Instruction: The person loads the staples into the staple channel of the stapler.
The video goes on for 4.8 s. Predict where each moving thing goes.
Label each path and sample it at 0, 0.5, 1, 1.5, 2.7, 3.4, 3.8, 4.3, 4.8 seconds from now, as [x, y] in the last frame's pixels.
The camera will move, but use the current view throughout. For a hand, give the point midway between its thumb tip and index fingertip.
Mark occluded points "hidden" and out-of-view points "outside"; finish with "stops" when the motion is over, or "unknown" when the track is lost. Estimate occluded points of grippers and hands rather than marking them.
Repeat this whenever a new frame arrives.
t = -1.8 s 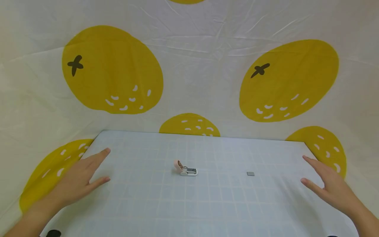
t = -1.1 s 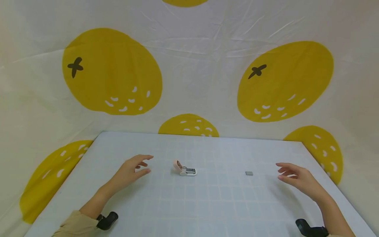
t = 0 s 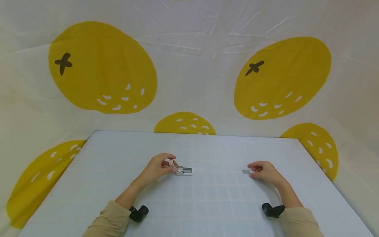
gray strip of staples: [246, 171] [246, 171] [244, 170] [242, 165] [224, 164] [204, 167] [196, 167] [190, 168] [186, 169]
right hand: [250, 173] [247, 173] [246, 173] [244, 169] [226, 167] [205, 170] [197, 170] [190, 170] [186, 171]

